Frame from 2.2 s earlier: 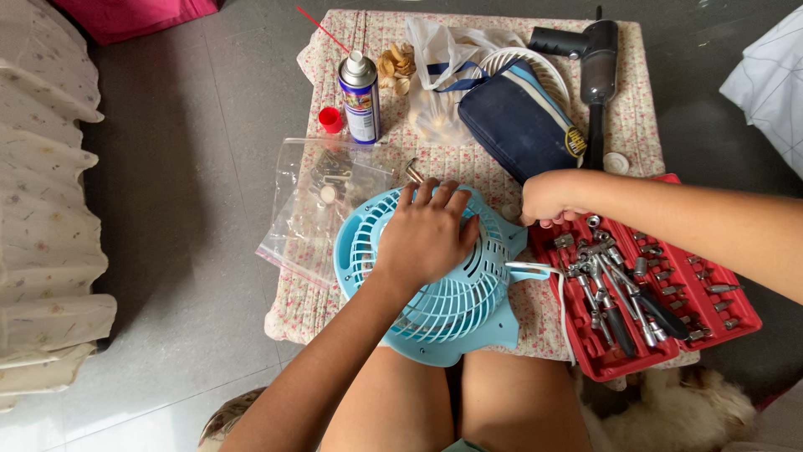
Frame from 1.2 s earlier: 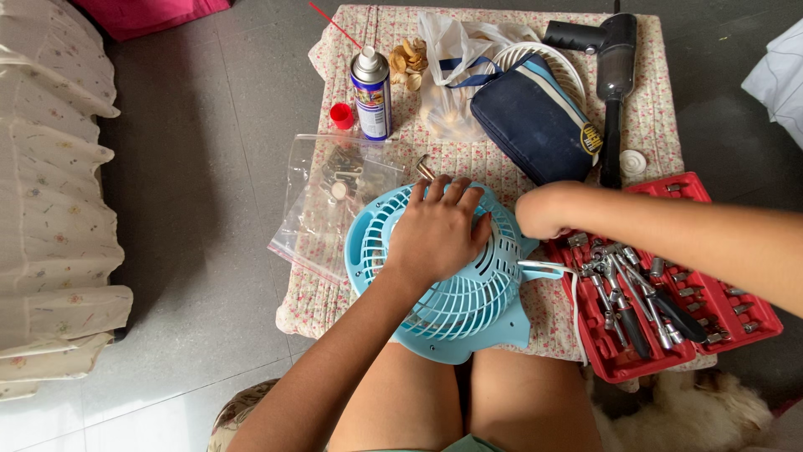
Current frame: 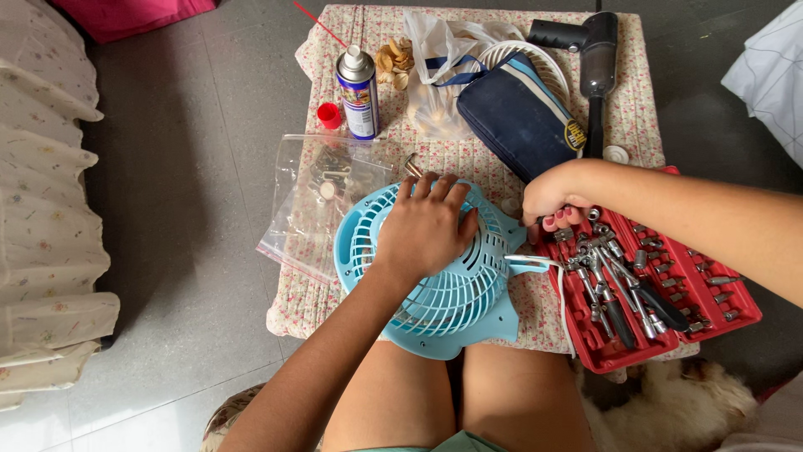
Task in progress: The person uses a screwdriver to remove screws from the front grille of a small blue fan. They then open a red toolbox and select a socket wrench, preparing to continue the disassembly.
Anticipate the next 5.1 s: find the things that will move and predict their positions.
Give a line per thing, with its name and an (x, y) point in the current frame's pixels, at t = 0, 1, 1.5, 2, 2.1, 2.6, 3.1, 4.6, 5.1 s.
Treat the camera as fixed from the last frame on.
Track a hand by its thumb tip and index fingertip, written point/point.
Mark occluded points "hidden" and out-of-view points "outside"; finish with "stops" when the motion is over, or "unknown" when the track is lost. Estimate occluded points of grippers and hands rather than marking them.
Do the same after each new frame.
small light blue fan: (425, 267) (426, 267) (424, 269) (424, 271) (422, 268) (427, 263) (420, 263) (429, 240) (428, 240)
black-handled screwdriver: (550, 216) (554, 222) (521, 220) (546, 192) (556, 211) (533, 296) (510, 303) (459, 321) (452, 322)
left hand: (472, 214)/(460, 186) (472, 213)/(460, 185) (471, 215)/(458, 186) (468, 215)/(456, 188) (464, 211)/(451, 194) (460, 230)/(459, 202) (456, 229)/(455, 202) (382, 310)/(404, 312) (402, 308)/(419, 298)
right hand: (531, 233)/(538, 244) (527, 228)/(539, 236) (531, 225)/(541, 218) (538, 199)/(553, 194) (566, 225)/(565, 214) (551, 297)/(550, 293) (533, 302)/(537, 300) (466, 334)/(470, 321) (460, 334)/(465, 324)

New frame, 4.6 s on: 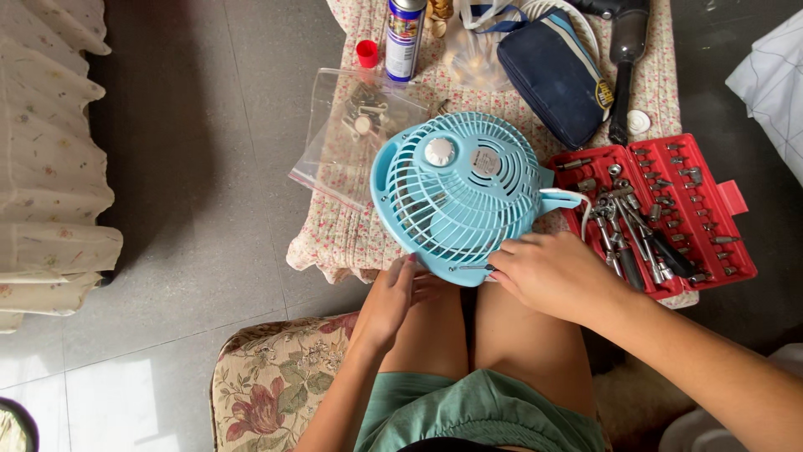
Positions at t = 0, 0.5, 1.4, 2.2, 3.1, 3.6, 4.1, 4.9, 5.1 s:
black-handled screwdriver: (492, 267) (484, 269) (483, 268) (480, 270) (470, 271) (491, 282) (471, 270) (476, 261) (483, 265)
left hand: (407, 260)/(426, 265) (429, 257)/(442, 253) (430, 258)/(442, 249) (432, 258)/(444, 249) (434, 259)/(445, 252) (437, 256)/(443, 249) stops
right hand: (498, 280)/(503, 268) (492, 280)/(496, 272) (490, 276)/(494, 269) (481, 274)/(495, 265) (488, 275)/(483, 268) (483, 278)/(482, 291) (499, 286)/(498, 274) (507, 271)/(502, 259) (490, 273)/(501, 263)

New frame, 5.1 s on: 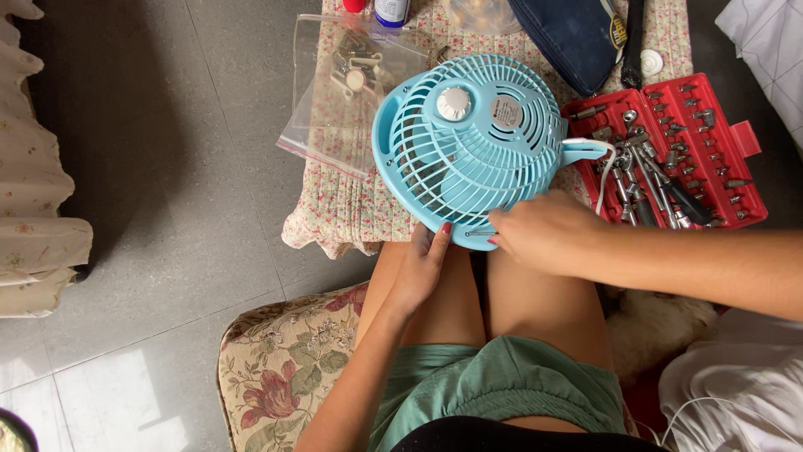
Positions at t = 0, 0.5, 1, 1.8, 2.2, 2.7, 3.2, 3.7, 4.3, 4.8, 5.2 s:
black-handled screwdriver: (494, 234) (503, 233) (512, 236) (501, 227) (497, 240) (482, 231) (488, 228) (487, 226) (491, 230) (493, 226) (476, 227)
right hand: (502, 240)/(513, 230) (510, 240)/(516, 235) (497, 238)/(502, 253) (498, 235)/(503, 222) (488, 238)/(488, 246) (514, 239)/(505, 229) (513, 233)/(505, 220) (520, 229)/(504, 220) (486, 229)/(490, 248) (523, 237)/(510, 221) (491, 226)/(483, 214)

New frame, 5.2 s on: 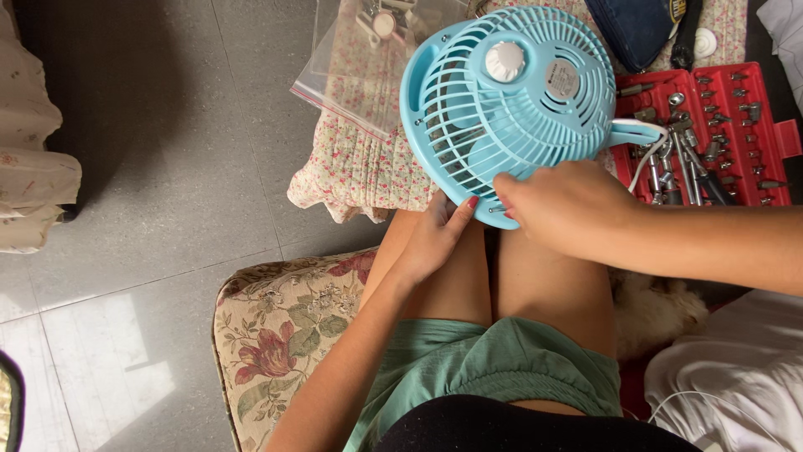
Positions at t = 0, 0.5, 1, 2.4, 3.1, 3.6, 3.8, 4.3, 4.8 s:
black-handled screwdriver: (509, 211) (542, 222) (524, 206) (511, 205) (537, 224) (516, 209) (517, 210) (533, 226) (523, 205)
right hand: (527, 211)/(518, 197) (534, 211)/(519, 216) (568, 222)/(531, 202) (547, 211)/(525, 202) (526, 217)/(525, 227) (547, 220)/(527, 208) (528, 223)/(531, 206) (521, 216)/(516, 228) (528, 217)/(526, 207)

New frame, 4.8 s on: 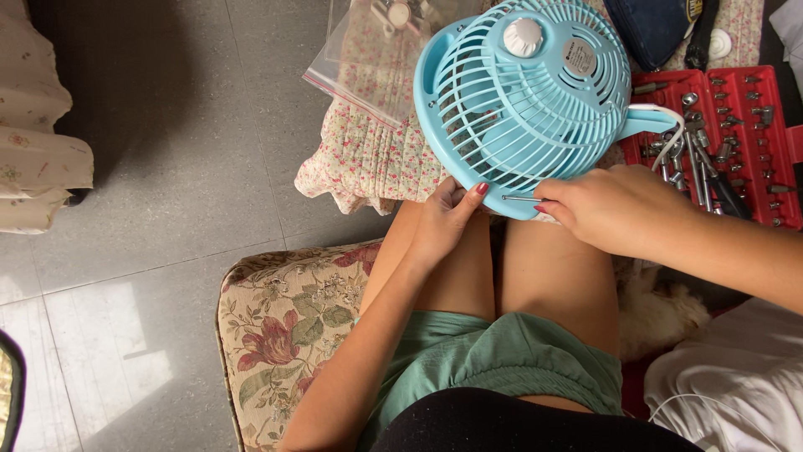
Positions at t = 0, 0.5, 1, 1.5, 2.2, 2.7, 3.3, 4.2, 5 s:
left hand: (480, 187)/(482, 184) (487, 203)/(484, 176) (484, 203)/(486, 179) (486, 206)/(488, 182) (488, 204)/(492, 179) (490, 208)/(494, 187) (490, 205)/(491, 182) stops
right hand: (546, 211)/(543, 202) (542, 209)/(547, 218) (569, 210)/(561, 193) (530, 217)/(552, 227) (574, 204)/(556, 191) (549, 204)/(552, 207) (549, 209)/(551, 213) (536, 196)/(543, 197) (556, 202)/(562, 194)

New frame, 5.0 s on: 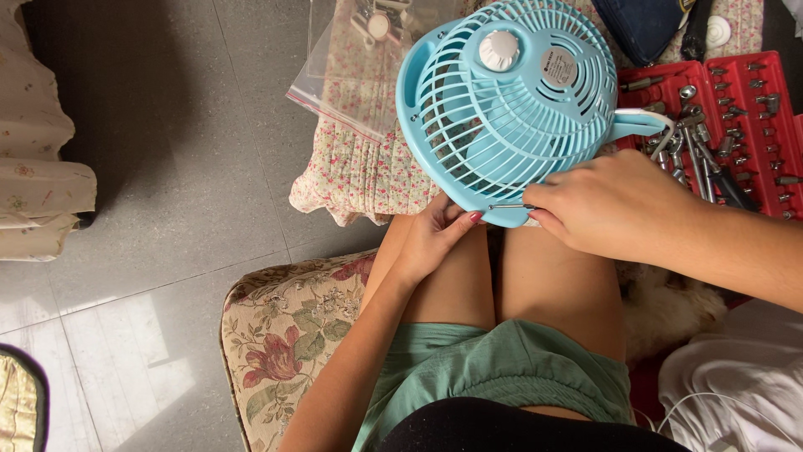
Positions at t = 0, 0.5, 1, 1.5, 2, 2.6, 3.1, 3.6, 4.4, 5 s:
small light blue fan: (507, 108) (508, 110) (508, 113) (507, 107) (507, 109) (513, 112) (509, 107) (510, 122) (501, 137) (501, 136)
black-handled screwdriver: (527, 207) (522, 205) (499, 207) (537, 211) (523, 206) (522, 209) (548, 230) (613, 211) (622, 200) (648, 172)
left hand: (475, 215)/(476, 189) (475, 214)/(476, 188) (477, 216)/(477, 188) (476, 213)/(476, 186) (477, 213)/(476, 186) (482, 217)/(481, 186) (482, 214)/(481, 188) (396, 156)/(404, 176) (401, 133)/(386, 146) (419, 184)/(409, 183)
right hand: (538, 217)/(544, 207) (535, 210)/(543, 201) (537, 208)/(530, 203) (522, 205)/(521, 228) (549, 220)/(544, 205) (519, 218)/(542, 227) (530, 217)/(526, 237) (606, 216)/(589, 228) (624, 176)/(602, 190) (637, 183)/(618, 175)

